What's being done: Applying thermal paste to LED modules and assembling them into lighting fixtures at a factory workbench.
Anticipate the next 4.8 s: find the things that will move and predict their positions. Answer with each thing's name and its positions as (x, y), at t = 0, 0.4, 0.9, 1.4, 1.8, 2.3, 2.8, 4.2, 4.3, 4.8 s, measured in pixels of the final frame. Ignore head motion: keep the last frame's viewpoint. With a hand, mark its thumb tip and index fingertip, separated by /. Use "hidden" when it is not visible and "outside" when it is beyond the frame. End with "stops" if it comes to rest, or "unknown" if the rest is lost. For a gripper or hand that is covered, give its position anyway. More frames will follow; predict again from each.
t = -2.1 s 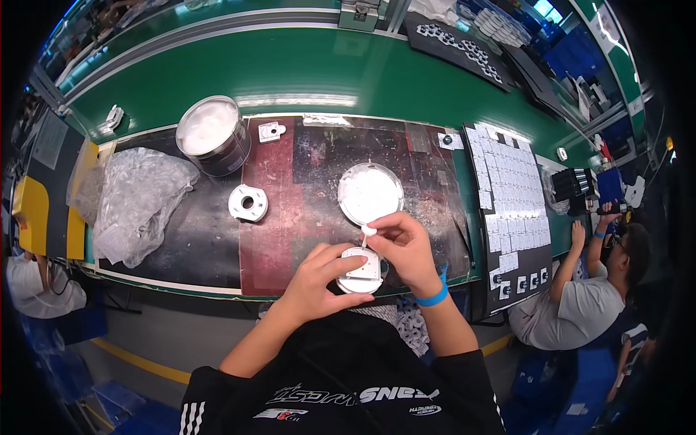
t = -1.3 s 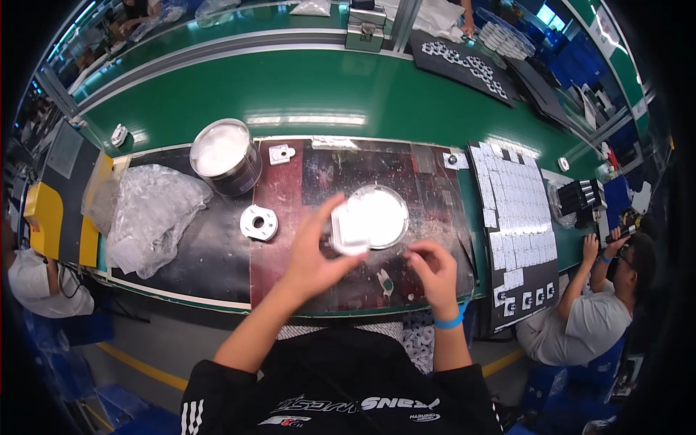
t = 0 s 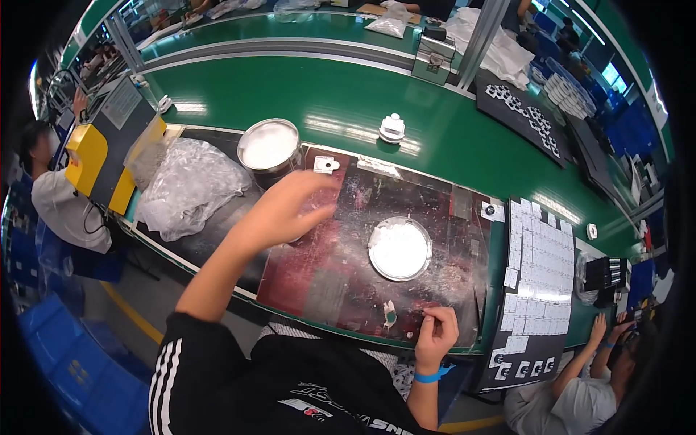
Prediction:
white round fixture housing: hidden (305, 246) (326, 266) (333, 277) (342, 282) (353, 297) stops
square LED module with black lens: (497, 358) (497, 358) (497, 358) (496, 356) (468, 330) (396, 309) (354, 313) (351, 293) stops
left hand: (332, 212)/(336, 181) (310, 268)/(305, 230) (325, 285)/(335, 255) (324, 297)/(341, 261) (329, 297)/(355, 269) (360, 318)/(359, 272) (344, 309)/(342, 307) (355, 315)/(356, 266) stops
right hand: (430, 314)/(427, 310) (429, 313)/(426, 311) (437, 333)/(437, 327) (491, 356)/(502, 350) (459, 334)/(475, 315) (399, 315)/(408, 291) (358, 328)/(367, 313) (358, 313)/(355, 289) (358, 312)/(355, 293) (360, 313)/(360, 299)

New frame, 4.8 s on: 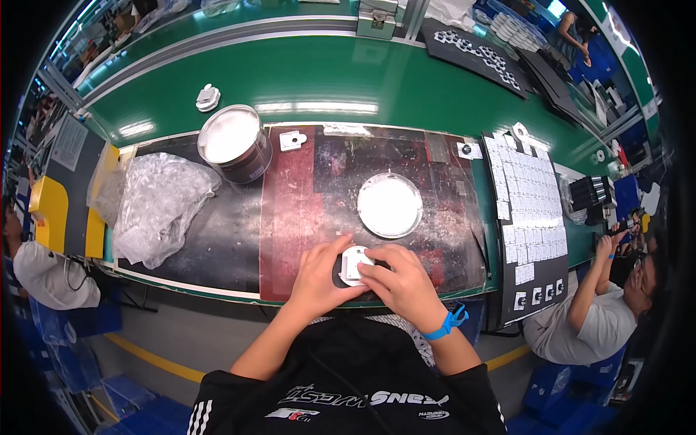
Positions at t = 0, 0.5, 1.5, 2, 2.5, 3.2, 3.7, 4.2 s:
assembled white round light fixture: (208, 98) (208, 98) (208, 98) (152, 87) (140, 91) (199, 99) (126, 119) (126, 119)
white round fixture housing: (520, 132) (520, 132) (520, 132) (520, 132) (520, 132) (520, 132) (448, 109) (440, 156)
left hand: (364, 286)/(350, 235) (364, 286)/(350, 240) (181, 122)/(160, 118) (185, 110)/(168, 105) (194, 99)/(176, 85) (202, 105)/(178, 104) (193, 228)/(181, 209) (285, 288)/(279, 273)
right hand: (368, 281)/(365, 267) (367, 283)/(362, 269) (402, 287)/(399, 281) (401, 283)/(401, 279) (402, 279)/(403, 277) (398, 278)/(400, 276) (434, 122)/(447, 97) (441, 178)/(437, 136)

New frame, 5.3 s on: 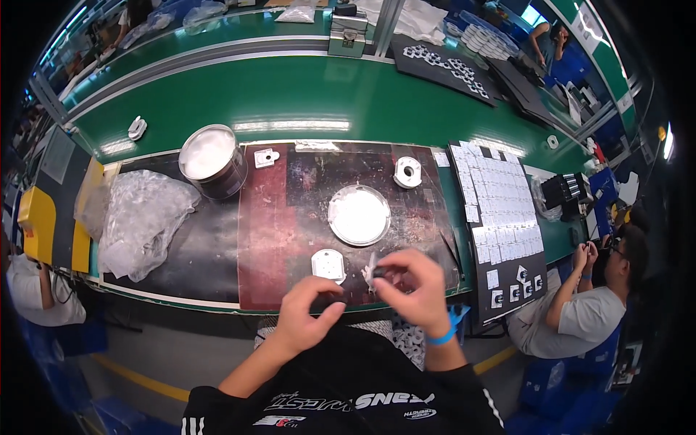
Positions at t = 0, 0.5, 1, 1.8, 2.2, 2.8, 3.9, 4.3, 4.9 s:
square LED module with black lens: (373, 270) (410, 259) (416, 255) stops
small white plastic pin: hidden hidden hidden hidden (329, 309) (342, 317) (346, 217) (345, 217) (354, 222)
left hand: (341, 305)/(333, 290) (331, 285)/(330, 263) (330, 288)/(325, 264) (214, 239)/(212, 235) (329, 312)/(327, 303) (340, 322)/(329, 305) (339, 295)/(329, 257) stops
right hand: (382, 278)/(387, 259) (401, 264)/(403, 249) (352, 287)/(342, 269) (357, 293)/(353, 281) (332, 316)/(331, 306) (344, 330)/(344, 319) (351, 218)/(353, 213) (349, 218)/(351, 214) (356, 227)/(358, 222)

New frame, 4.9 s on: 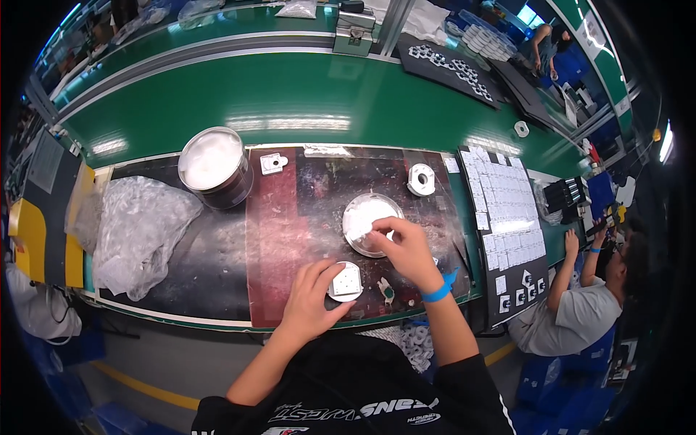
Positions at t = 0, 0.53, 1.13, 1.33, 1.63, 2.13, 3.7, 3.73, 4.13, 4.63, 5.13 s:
white round fixture housing: (344, 282) (349, 290) (353, 296) (352, 296) (352, 296) (352, 296) (352, 297) (352, 297) (353, 299) (354, 300) (351, 266)
square LED module with black lens: (346, 279) (351, 287) (354, 293) (354, 293) (354, 293) (354, 293) (354, 294) (354, 294) (355, 296) (356, 296) (354, 262)
small white plastic pin: (368, 232) (383, 255) (357, 260) (357, 260) (357, 259) (358, 260) (359, 260) (359, 260) (358, 276) (357, 282) (352, 247)
left hand: (350, 302)/(342, 265) (352, 312)/(348, 286) (354, 319)/(353, 291) (354, 319)/(353, 291) (353, 319)/(352, 292) (354, 319)/(353, 291) (354, 319)/(353, 292) (354, 319)/(353, 292) (354, 322)/(351, 292) (355, 322)/(341, 280) (355, 288)/(333, 241)
right hand: (370, 237)/(371, 231) (383, 261)/(385, 243) (358, 268)/(362, 255) (357, 268)/(362, 256) (356, 268)/(362, 256) (357, 268)/(363, 257) (357, 268)/(363, 257) (357, 268)/(363, 258) (366, 279)/(361, 269) (369, 279)/(354, 272) (394, 290)/(392, 281)

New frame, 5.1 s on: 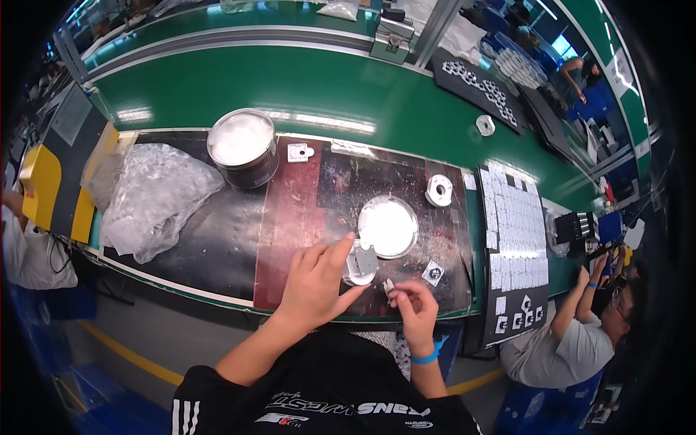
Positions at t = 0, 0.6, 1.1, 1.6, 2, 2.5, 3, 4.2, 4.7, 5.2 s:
white round fixture housing: (360, 263) (369, 119) (340, 111) (311, 106) stops
square LED module with black lens: (364, 260) (370, 114) (340, 107) (311, 101) stops
square LED module with black lens: (433, 273) (433, 273) (433, 273) (433, 273) (433, 273) (427, 273) (387, 308) (405, 306) (386, 287) (351, 288)
white round fixture housing: (485, 125) (485, 125) (485, 125) (457, 118) (457, 120) (359, 284) (365, 283) (365, 283) (355, 288) (350, 290)
left hand: (360, 285)/(348, 235) (375, 130)/(357, 97) (409, 113)/(412, 84) (447, 126)/(446, 113) (439, 131)/(432, 115) (317, 287)/(333, 276) (366, 317)/(366, 308) (342, 309)/(354, 262) (344, 316)/(355, 264) (345, 307)/(349, 260)
right hand: (397, 294)/(396, 285) (382, 304)/(381, 296) (375, 307)/(376, 298) (370, 307)/(376, 295) (369, 304)/(373, 291) (422, 284)/(435, 266) (387, 320)/(396, 303) (421, 308)/(407, 294) (389, 304)/(388, 286) (356, 304)/(353, 290)

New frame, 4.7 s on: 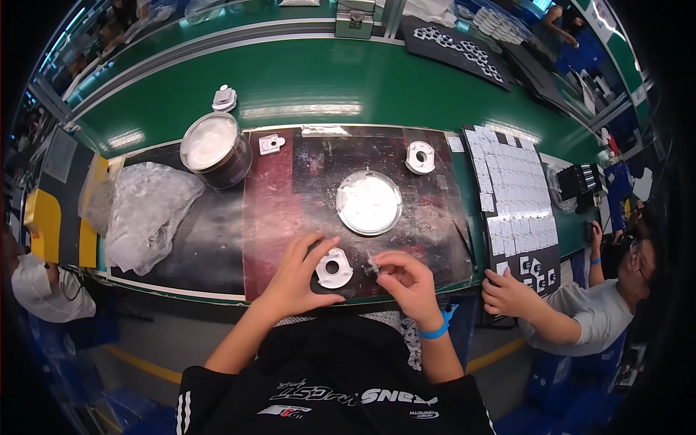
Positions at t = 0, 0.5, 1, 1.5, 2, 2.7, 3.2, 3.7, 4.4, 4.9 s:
square LED module with black lens: (373, 264) (333, 270) (333, 269) (333, 268) (332, 269) (352, 283) (354, 270) (350, 255) stops
white round fixture housing: (333, 269) (330, 271) (329, 270) (330, 270) (330, 271) (347, 285) (351, 275) (347, 259) stops
small white plastic pin: hidden hidden hidden hidden hidden hidden hidden hidden (188, 197) (270, 241)
left hand: (337, 299)/(338, 245) (337, 289)/(332, 241) (338, 288)/(334, 241) (337, 289)/(334, 242) (337, 289)/(334, 242) (352, 307)/(357, 268) (351, 296)/(356, 273) (344, 286)/(341, 261) (192, 200)/(186, 199) (262, 254)/(259, 246)
right hand: (378, 282)/(376, 263) (343, 285)/(337, 271) (346, 283)/(338, 269) (343, 284)/(337, 271) (343, 283)/(336, 270) (368, 275)/(358, 255) (367, 273)/(367, 255) (365, 274)/(358, 258) (365, 274)/(357, 258) (357, 292)/(356, 277)

